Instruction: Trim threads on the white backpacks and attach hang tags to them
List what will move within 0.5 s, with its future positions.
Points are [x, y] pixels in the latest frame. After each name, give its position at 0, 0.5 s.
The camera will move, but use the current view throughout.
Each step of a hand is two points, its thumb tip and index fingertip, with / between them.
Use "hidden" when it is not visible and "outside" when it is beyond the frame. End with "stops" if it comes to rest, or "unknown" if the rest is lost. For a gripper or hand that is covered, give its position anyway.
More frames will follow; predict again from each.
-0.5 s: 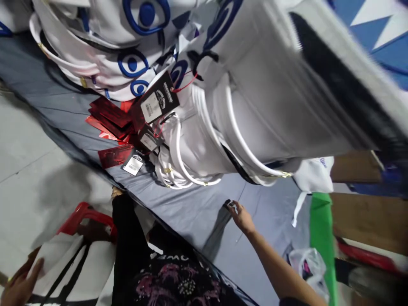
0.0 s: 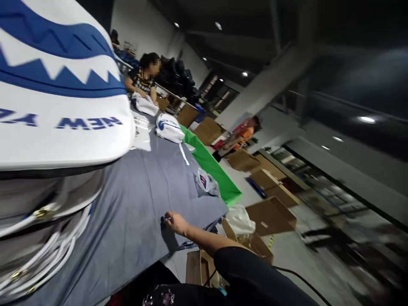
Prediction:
right hand: [169, 220]/[170, 213] [166, 278]/[163, 269]

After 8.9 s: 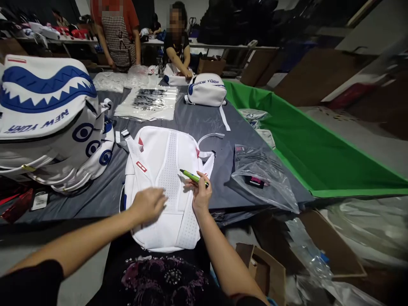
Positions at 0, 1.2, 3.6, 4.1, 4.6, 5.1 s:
white shark-print backpack: [163, 187] [152, 194] hidden [136, 130] [155, 156] [167, 154]
green thread trimmer pen: [193, 177] [168, 183] hidden hidden [171, 146] [197, 154]
left hand: [166, 200]/[169, 193] [178, 159]/[170, 153] unknown
right hand: [202, 177]/[198, 173] [172, 191]/[164, 186] unknown

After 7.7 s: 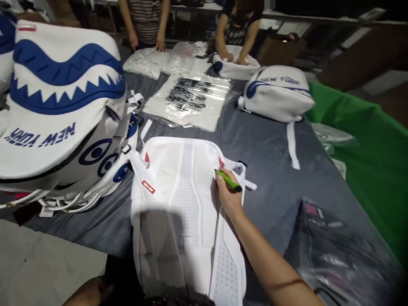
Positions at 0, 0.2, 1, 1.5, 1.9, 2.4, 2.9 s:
white shark-print backpack: [185, 217] [183, 233] [169, 239] [171, 251] outside outside outside
green thread trimmer pen: [228, 180] [219, 199] [227, 237] [225, 236] hidden outside outside
right hand: [219, 175]/[217, 169] [211, 196]/[208, 183] [213, 229]/[209, 224] [209, 226]/[205, 225] outside outside [159, 295]/[154, 295]

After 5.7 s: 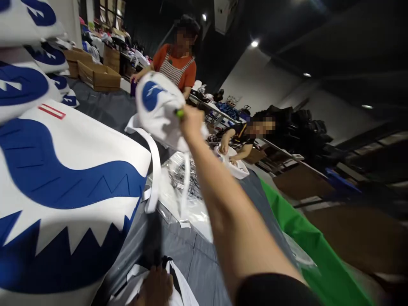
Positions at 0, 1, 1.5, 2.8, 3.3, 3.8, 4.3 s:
left hand: [170, 292]/[174, 281] outside unknown

